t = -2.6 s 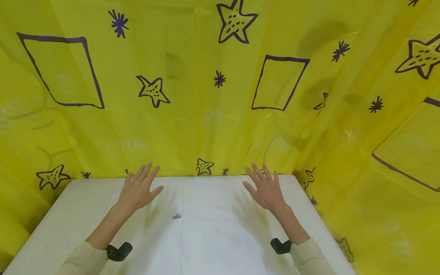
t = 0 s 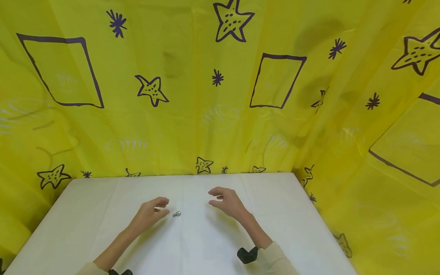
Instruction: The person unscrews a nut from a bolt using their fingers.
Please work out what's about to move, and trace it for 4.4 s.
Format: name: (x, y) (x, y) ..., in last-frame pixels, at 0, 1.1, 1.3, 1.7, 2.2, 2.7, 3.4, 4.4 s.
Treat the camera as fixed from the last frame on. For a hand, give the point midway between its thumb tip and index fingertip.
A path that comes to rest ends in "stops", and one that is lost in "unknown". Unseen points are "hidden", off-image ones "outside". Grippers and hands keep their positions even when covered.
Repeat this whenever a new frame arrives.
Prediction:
small silver bolt: (176, 215) (176, 215) (176, 215) (177, 214) (177, 213) (177, 212) (187, 202) (207, 190)
small silver nut: (178, 214) (178, 214) (178, 214) (178, 214) (178, 213) (177, 212) (187, 202) (207, 190)
left hand: (171, 207) (175, 214) (176, 215) (176, 215) (177, 215) (177, 213) (186, 205) (207, 193)
right hand: (212, 199) (187, 210) (185, 211) (183, 213) (182, 213) (182, 211) (191, 204) (212, 192)

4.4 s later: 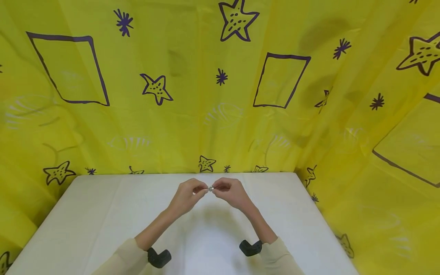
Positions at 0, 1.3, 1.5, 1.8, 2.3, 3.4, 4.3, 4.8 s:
small silver bolt: (210, 189) (221, 190) stops
small silver nut: (210, 189) (220, 190) stops
left hand: (210, 192) (223, 191) (223, 190) (222, 190) (223, 191) stops
right hand: (215, 191) (224, 190) (223, 191) (223, 190) (225, 191) stops

